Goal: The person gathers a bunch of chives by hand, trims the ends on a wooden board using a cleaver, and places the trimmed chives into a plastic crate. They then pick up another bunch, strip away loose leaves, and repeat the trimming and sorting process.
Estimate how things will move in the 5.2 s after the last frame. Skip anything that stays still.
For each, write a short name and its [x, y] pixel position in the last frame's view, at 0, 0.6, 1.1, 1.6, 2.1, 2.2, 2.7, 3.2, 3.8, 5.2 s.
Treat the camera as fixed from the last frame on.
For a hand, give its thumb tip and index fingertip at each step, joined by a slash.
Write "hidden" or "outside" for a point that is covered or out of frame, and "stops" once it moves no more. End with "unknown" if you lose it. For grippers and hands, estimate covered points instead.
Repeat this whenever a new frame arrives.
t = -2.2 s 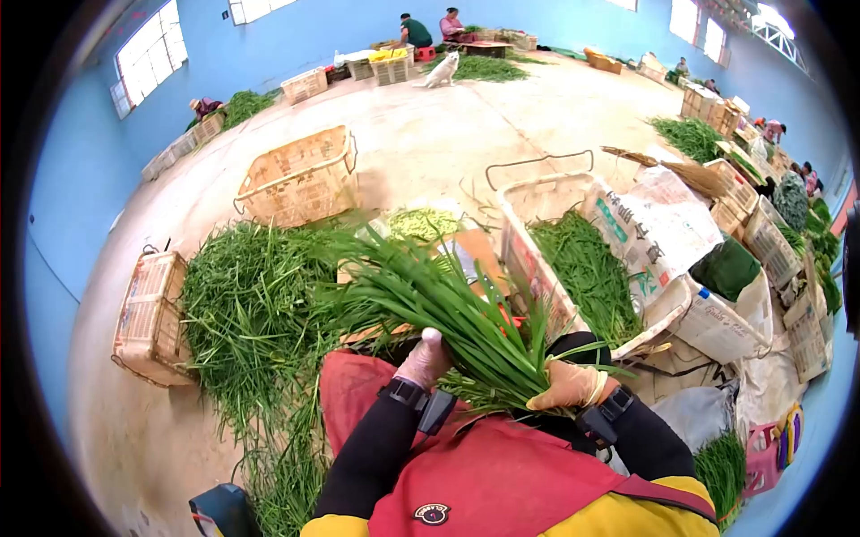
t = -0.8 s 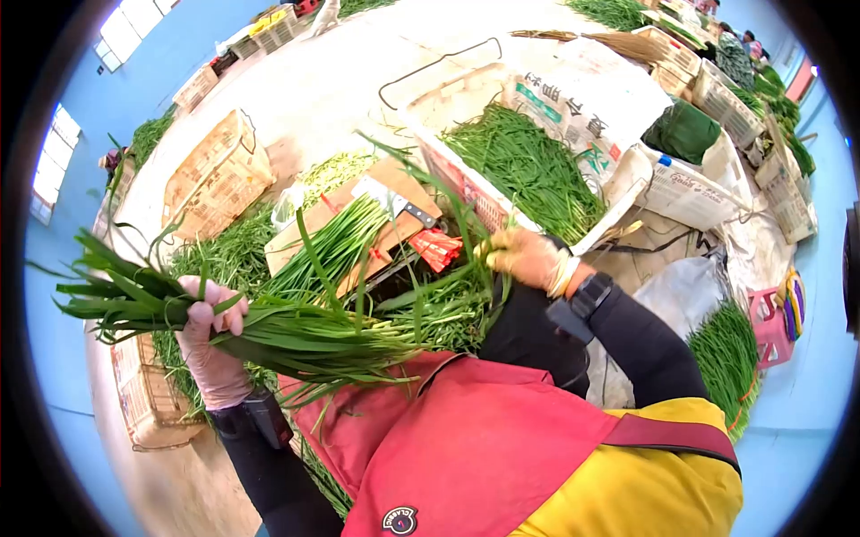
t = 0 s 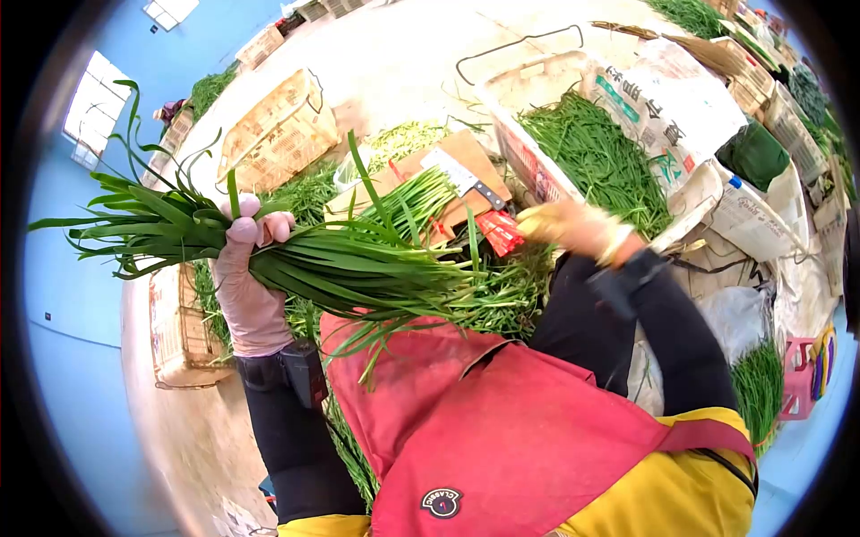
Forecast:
bunch of green chives: [302, 262] [257, 333] [237, 390] [206, 316] [261, 266] [266, 273] [227, 279] [243, 271] [223, 268] [143, 436]
left hand: [240, 221]/[245, 201] [155, 364]/[176, 354] [143, 443]/[161, 444] [65, 268]/[82, 292] [123, 278]/[141, 269] [134, 280]/[152, 275] [115, 307]/[131, 308] [126, 301]/[139, 298] [116, 312]/[123, 307] unknown
right hand: [527, 222]/[524, 218] [455, 289]/[438, 247] [450, 284]/[442, 256] [484, 316]/[483, 302] [431, 244]/[398, 241] [405, 240]/[388, 243] [478, 296]/[473, 275] [389, 282]/[374, 278] [469, 281]/[452, 277] [378, 205]/[367, 193]

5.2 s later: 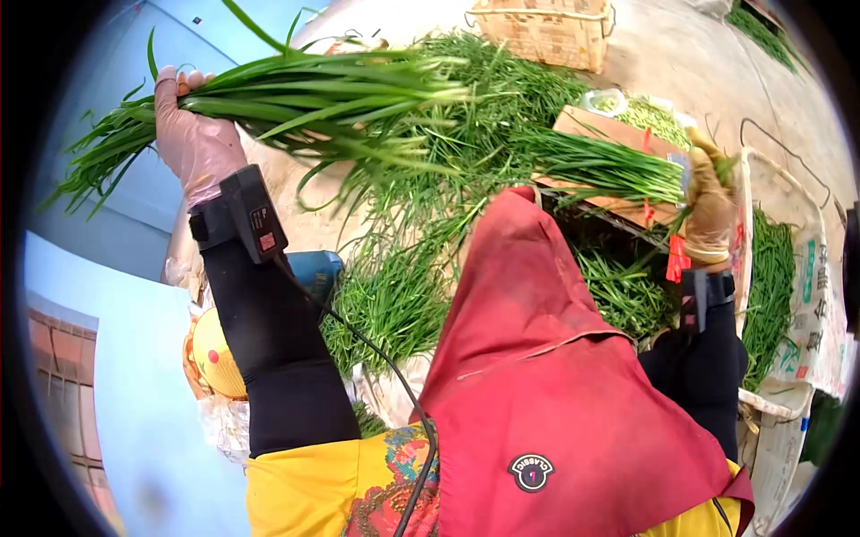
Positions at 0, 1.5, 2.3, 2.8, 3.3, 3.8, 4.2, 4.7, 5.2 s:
bunch of green chives: [275, 101] [474, 236] [481, 249] [479, 253] [481, 253] [488, 255] [483, 255] stops
left hand: [169, 71]/[176, 82] [400, 226]/[418, 203] [395, 252]/[405, 250] [394, 257]/[403, 253] [403, 261]/[407, 256] [401, 260]/[410, 259] [407, 273]/[417, 271] [396, 257]/[405, 255] [398, 256]/[400, 257]
right hand: [696, 154]/[691, 139] [607, 244]/[605, 239] [595, 235]/[610, 256] [629, 281]/[635, 283] [561, 248]/[570, 252] [624, 244]/[632, 244] [548, 223]/[562, 226] [620, 246]/[624, 255] [622, 277]/[629, 280]

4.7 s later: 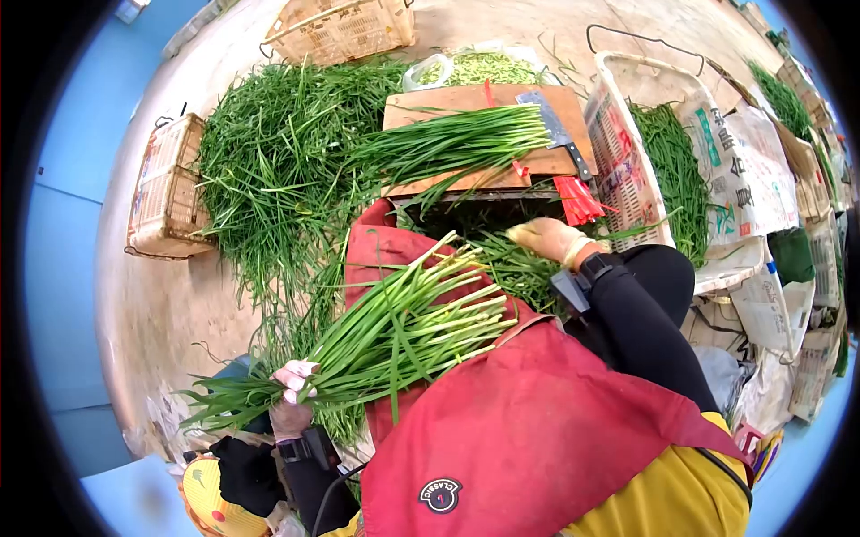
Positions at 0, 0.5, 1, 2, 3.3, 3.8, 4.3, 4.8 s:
bunch of green chives: [376, 342] [373, 344] [364, 328] [371, 321] [375, 323] [375, 323] [373, 319] [366, 319]
left hand: [294, 398]/[300, 382] [295, 395]/[297, 387] [296, 356]/[284, 345] [290, 373]/[288, 336] [295, 378]/[292, 346] [296, 374]/[297, 365] [295, 366]/[296, 361] [280, 364]/[284, 360]
right hand: [509, 237]/[516, 236] [524, 254]/[531, 251] [438, 229]/[436, 227] [468, 236]/[462, 230] [499, 285]/[496, 246] [501, 282]/[490, 265] [445, 268]/[449, 265] [507, 242]/[507, 212]

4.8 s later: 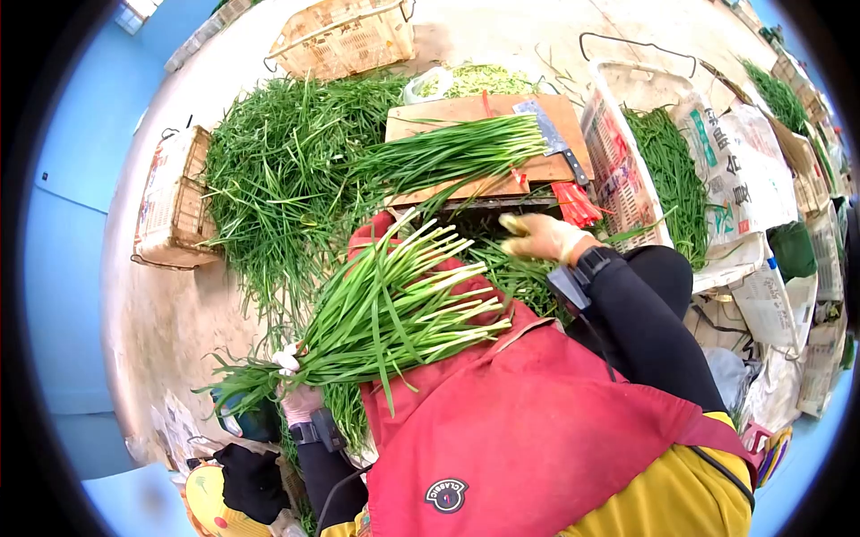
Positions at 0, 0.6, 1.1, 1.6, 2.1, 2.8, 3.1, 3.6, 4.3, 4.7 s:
bunch of green chives: [370, 322] [366, 322] [363, 327] [348, 309] [333, 259] [415, 333] [428, 342] [438, 325] [494, 316] [465, 302]
left hand: [286, 365]/[290, 362] [283, 356]/[285, 353] [281, 356]/[283, 356] [251, 333]/[255, 305] [219, 270]/[236, 240] [387, 414]/[399, 397] [370, 463]/[420, 436] [465, 316]/[454, 245] [490, 315]/[513, 291] [446, 293]/[475, 278]
right hand: [506, 246]/[506, 217] [510, 247]/[514, 251] [467, 244]/[458, 242] [529, 254]/[520, 255] [529, 248]/[525, 260] [511, 253]/[459, 250] [496, 235]/[458, 233] [479, 205]/[442, 202] [568, 158]/[528, 155] [521, 257]/[508, 254]

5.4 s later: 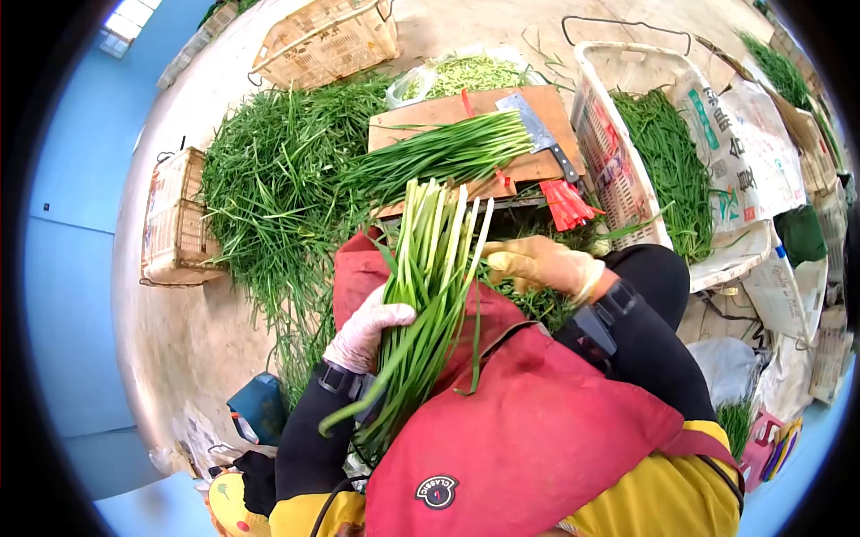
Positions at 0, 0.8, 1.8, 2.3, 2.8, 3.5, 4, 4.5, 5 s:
bunch of green chives: [419, 315] [444, 324] [439, 322] [448, 328] [438, 324] [441, 328] [434, 330] [438, 328] [448, 333]
left hand: [412, 311]/[432, 278] [419, 305]/[467, 290] [408, 297]/[457, 284] [461, 351]/[467, 282] [438, 343]/[451, 291] [418, 340]/[469, 294] [412, 323]/[456, 280] [434, 312]/[446, 267] [430, 319]/[462, 300]
right hand: [492, 260]/[480, 254] [520, 233]/[512, 197] [587, 268]/[583, 250] [469, 303]/[472, 300] [654, 159]/[635, 162] [487, 171]/[461, 182] [524, 202]/[502, 206] [468, 259]/[462, 244] [490, 274]/[469, 248]

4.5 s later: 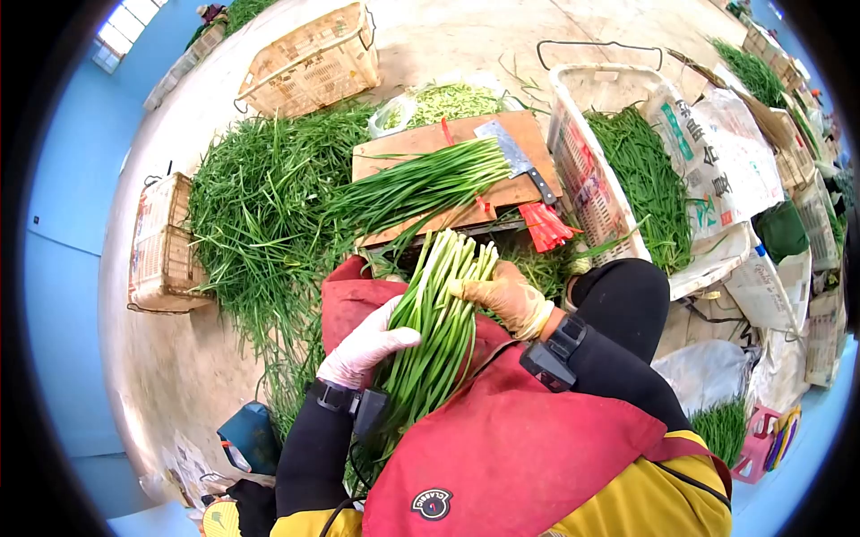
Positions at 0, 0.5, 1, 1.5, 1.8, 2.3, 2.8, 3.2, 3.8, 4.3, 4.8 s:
bunch of green chives: [427, 349] [437, 354] [448, 349] [505, 321] [570, 277] [474, 415] [444, 377] [439, 360] [432, 341] [443, 337] [451, 352]
left hand: [423, 333]/[432, 291] [419, 341]/[448, 322] [444, 325]/[464, 318] [416, 323]/[423, 329] [365, 287]/[367, 251] [531, 431]/[557, 233] [438, 362]/[483, 346] [440, 336]/[473, 323] [429, 303]/[442, 291] [455, 320]/[465, 311] [462, 319]/[472, 319]
right hand: [453, 282]/[446, 269] [474, 296]/[454, 272] [469, 274]/[434, 238] [623, 187]/[600, 148] [685, 161]/[664, 132] [722, 301]/[656, 176] [570, 181]/[495, 187] [529, 187]/[503, 188] [472, 298]/[454, 280] [481, 290]/[459, 276] [475, 297]/[459, 288]

